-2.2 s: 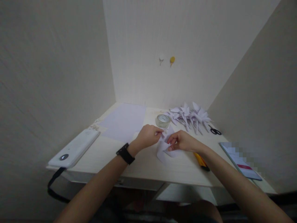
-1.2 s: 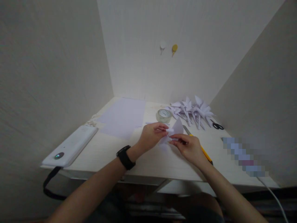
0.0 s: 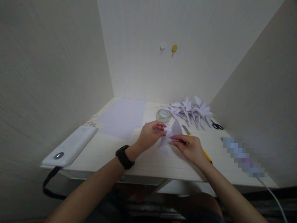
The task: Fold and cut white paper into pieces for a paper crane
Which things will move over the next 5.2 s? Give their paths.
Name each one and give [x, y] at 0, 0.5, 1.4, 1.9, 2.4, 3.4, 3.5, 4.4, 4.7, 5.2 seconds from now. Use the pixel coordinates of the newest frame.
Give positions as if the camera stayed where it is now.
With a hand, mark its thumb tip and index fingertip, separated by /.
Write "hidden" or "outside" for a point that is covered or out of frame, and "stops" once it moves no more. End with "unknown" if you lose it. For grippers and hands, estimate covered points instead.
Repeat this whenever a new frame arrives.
white paper pinwheel: [169, 135] [169, 135] [170, 136] [170, 136] [171, 137] [174, 130] [174, 130] [173, 131] [173, 134] [169, 127]
left hand: [166, 133]/[166, 128] [168, 134]/[166, 127] [168, 134]/[170, 128] [169, 134]/[170, 129] [169, 134]/[172, 132] [168, 128]/[171, 127] [168, 128]/[170, 126] [167, 129]/[171, 130] [170, 132]/[170, 130] [169, 131]/[167, 130]
right hand: [171, 141]/[169, 140] [170, 142]/[170, 135] [171, 142]/[171, 137] [171, 142]/[173, 137] [170, 141]/[173, 135] [173, 134]/[177, 133] [173, 134]/[177, 133] [175, 134]/[178, 133] [177, 134]/[178, 135] [173, 130]/[171, 131]

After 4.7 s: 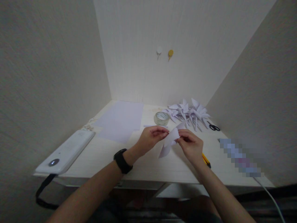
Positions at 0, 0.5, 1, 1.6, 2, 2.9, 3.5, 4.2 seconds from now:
white paper pinwheel: [171, 137] [167, 130] [162, 130] [163, 131] [168, 133] [191, 126] [187, 126] [184, 128]
rolled white paper stick: [149, 126] [149, 126] [149, 126] [149, 126] [149, 126] [158, 126] [170, 132] [172, 137]
left hand: [168, 135]/[168, 133] [168, 134]/[165, 132] [165, 134]/[167, 137] [166, 134]/[163, 138] [165, 132]/[161, 140] [160, 127]/[162, 128] [171, 129]/[173, 122] [175, 131]/[177, 125]
right hand: [175, 137]/[176, 137] [171, 133]/[170, 134] [166, 133]/[164, 134] [168, 133]/[165, 135] [170, 134]/[169, 137] [192, 124]/[191, 126] [185, 128]/[185, 127] [186, 130]/[185, 130]

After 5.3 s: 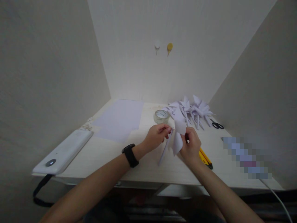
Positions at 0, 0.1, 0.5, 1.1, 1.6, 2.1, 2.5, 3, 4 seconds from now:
white paper pinwheel: [179, 130] [178, 131] [175, 132] [176, 134] [174, 134] [186, 125] [186, 117] [179, 109] [169, 106]
rolled white paper stick: [165, 149] [164, 150] [161, 154] [157, 156] [158, 158] [172, 136] [169, 128] [169, 125] [165, 124]
left hand: [171, 129]/[170, 133] [170, 128]/[168, 134] [170, 129]/[168, 134] [171, 130]/[170, 136] [171, 129]/[169, 136] [172, 131]/[171, 136] [169, 129]/[169, 135] [170, 130]/[169, 128] [166, 130]/[166, 128]
right hand: [181, 133]/[180, 134] [180, 133]/[180, 134] [177, 134]/[177, 135] [173, 138]/[175, 135] [174, 136]/[175, 136] [187, 127]/[187, 129] [198, 123]/[196, 120] [175, 129]/[173, 120] [179, 118]/[178, 114]

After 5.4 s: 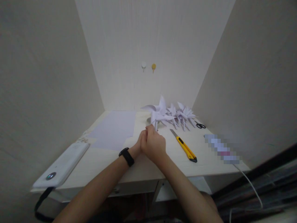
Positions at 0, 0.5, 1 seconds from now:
right hand: [147, 134]/[148, 129] [156, 126]/[158, 123] [144, 129]/[142, 124]

